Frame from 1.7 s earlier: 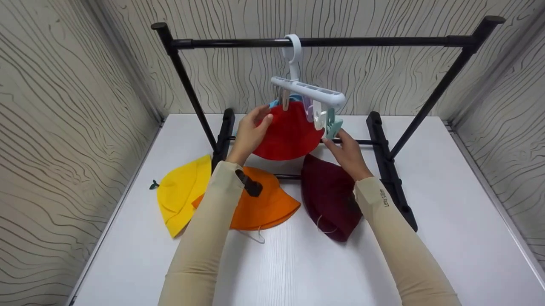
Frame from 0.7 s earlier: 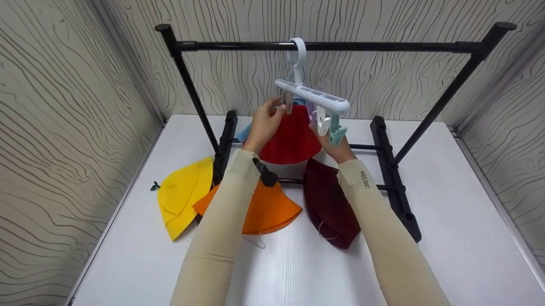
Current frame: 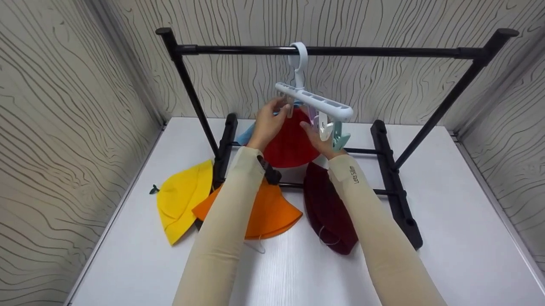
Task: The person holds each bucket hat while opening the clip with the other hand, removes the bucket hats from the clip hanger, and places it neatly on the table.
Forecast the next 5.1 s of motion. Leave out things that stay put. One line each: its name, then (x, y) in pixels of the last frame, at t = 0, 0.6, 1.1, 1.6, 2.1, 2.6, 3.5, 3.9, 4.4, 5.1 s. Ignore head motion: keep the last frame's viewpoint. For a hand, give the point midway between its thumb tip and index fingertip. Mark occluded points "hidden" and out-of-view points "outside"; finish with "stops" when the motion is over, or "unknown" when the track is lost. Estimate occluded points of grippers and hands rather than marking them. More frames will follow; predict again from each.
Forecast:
red bucket hat: (291, 143) (293, 143) (293, 145) (294, 151) stops
white clip hanger: (311, 99) (312, 99) (312, 99) (307, 99) (294, 101) (302, 98) stops

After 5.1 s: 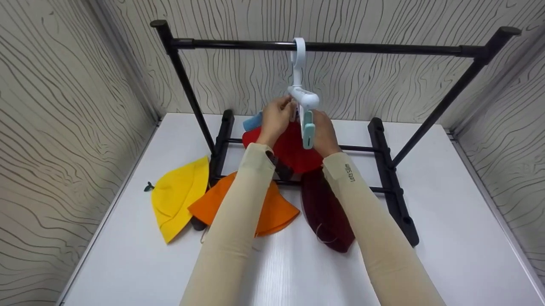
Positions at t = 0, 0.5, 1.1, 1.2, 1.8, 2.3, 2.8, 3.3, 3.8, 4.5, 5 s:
red bucket hat: (292, 150) (293, 151) (293, 153) (293, 153) (293, 153) (294, 151) (296, 148) (301, 149) (313, 146) (323, 149) (336, 153)
left hand: (299, 107) (300, 107) (300, 107) (300, 107) (298, 105) (296, 109) (290, 115) (285, 121) (284, 128) (280, 135) (280, 139)
right hand: (307, 124) (309, 126) (307, 129) (307, 129) (312, 130) (316, 128) (322, 126) (330, 127) (340, 127) (352, 132) (367, 137)

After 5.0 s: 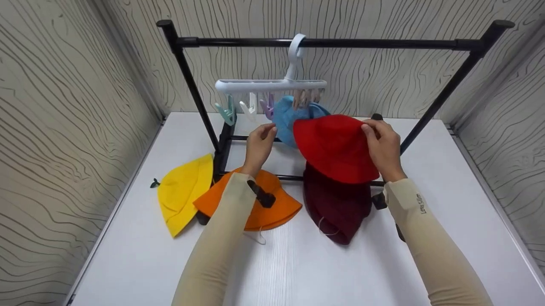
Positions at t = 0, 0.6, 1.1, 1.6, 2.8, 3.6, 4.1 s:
red bucket hat: (337, 147) (351, 153) (364, 156) hidden (405, 179) (416, 200) (418, 203)
left hand: (283, 134) (281, 140) (279, 143) (277, 146) (276, 150) (275, 152) (274, 154)
right hand: (368, 131) (385, 137) (402, 141) unknown

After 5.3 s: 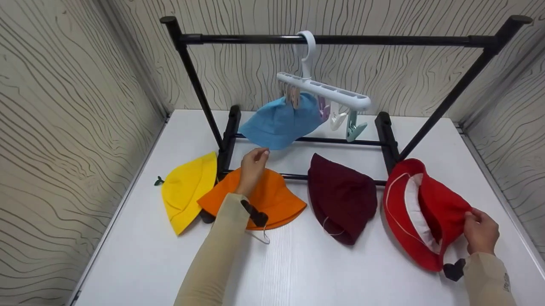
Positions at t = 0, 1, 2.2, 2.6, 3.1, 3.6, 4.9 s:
left hand: (275, 158) (273, 159) (269, 161) (269, 159) (269, 155) (265, 148) unknown
right hand: (477, 218) (472, 228) (482, 226) (479, 211) (459, 182) (435, 163) unknown

